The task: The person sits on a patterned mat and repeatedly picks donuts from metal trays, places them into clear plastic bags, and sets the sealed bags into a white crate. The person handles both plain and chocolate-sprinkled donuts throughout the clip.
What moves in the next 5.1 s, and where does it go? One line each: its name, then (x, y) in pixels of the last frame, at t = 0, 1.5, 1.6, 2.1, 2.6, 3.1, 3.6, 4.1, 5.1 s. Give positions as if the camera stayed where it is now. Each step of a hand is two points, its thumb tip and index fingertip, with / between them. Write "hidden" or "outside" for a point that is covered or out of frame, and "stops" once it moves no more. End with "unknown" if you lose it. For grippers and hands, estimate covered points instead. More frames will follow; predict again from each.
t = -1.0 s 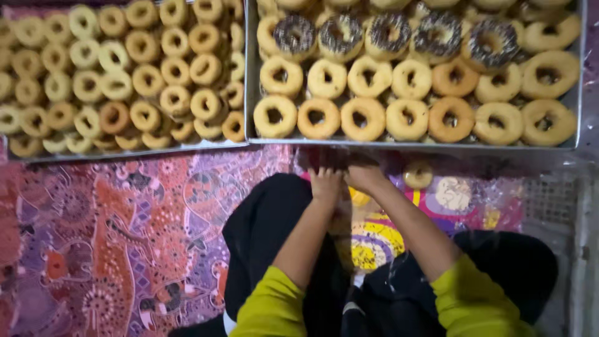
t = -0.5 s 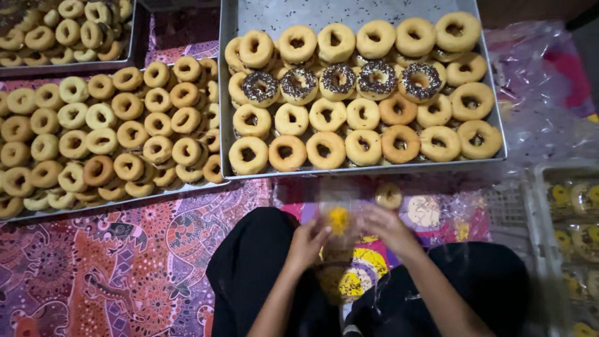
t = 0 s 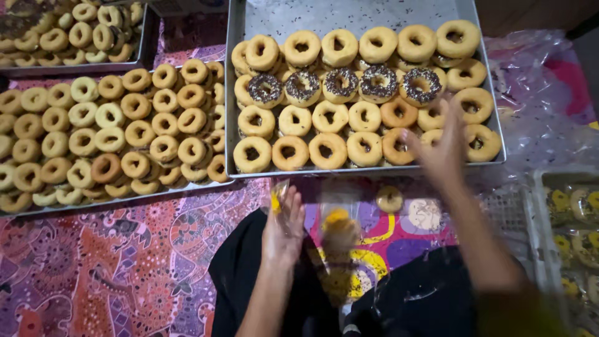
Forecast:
chocolate-sprinkled donut: (421, 86) outside outside outside (270, 268) (379, 194) (392, 201) stops
chocolate-sprinkled donut: (378, 83) (378, 83) (378, 83) (378, 83) (378, 83) (378, 83) (378, 83) (378, 83) (334, 218)
clear plastic bag with yellow logo: (279, 199) outside outside outside (272, 265) (379, 194) (392, 201) stops
clear plastic bag with yellow logo: (339, 221) (339, 221) (339, 221) (339, 221) (339, 221) (339, 221) (336, 223) (275, 209) (332, 224)
left hand: (274, 199)/(289, 187) (377, 313)/(384, 298) (379, 336)/(383, 318) (333, 304)/(346, 290) (263, 284)/(261, 284) (320, 221)/(313, 205) (327, 217)/(320, 195) (267, 207)/(282, 202) (347, 227)/(342, 216)
right hand: (402, 137)/(441, 106) (404, 317)/(396, 296) (416, 294)/(417, 274) (356, 321)/(354, 305) (304, 261)/(303, 262) (383, 194)/(395, 189) (326, 201)/(327, 197) (365, 142)/(390, 117) (371, 259)/(401, 233)

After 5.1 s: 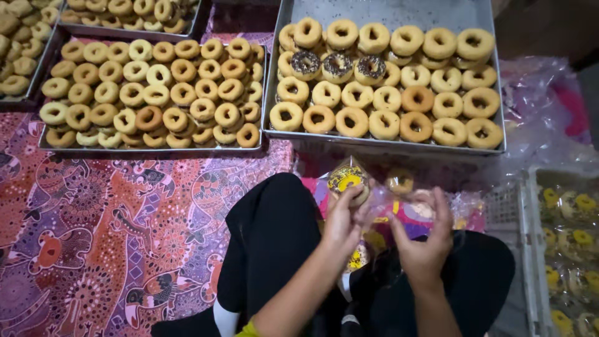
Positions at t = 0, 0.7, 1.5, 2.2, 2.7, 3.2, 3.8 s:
chocolate-sprinkled donut: (401, 182) (401, 182) (401, 182) (426, 260) outside hidden hidden
chocolate-sprinkled donut: (348, 183) (369, 266) (304, 221) (365, 187) (460, 336) outside outside
clear plastic bag with yellow logo: (401, 182) (401, 182) (401, 182) (426, 260) outside hidden hidden
clear plastic bag with yellow logo: (348, 183) (367, 260) (304, 223) (365, 189) (448, 333) outside outside
left hand: (363, 186)/(358, 179) (372, 275)/(375, 269) (294, 232)/(289, 226) (364, 189)/(359, 183) (411, 285)/(436, 322) (357, 258)/(371, 262) (319, 231)/(330, 232)
right hand: (385, 206)/(419, 179) (424, 258)/(426, 229) (327, 226)/(325, 225) (400, 213)/(410, 192) outside outside outside

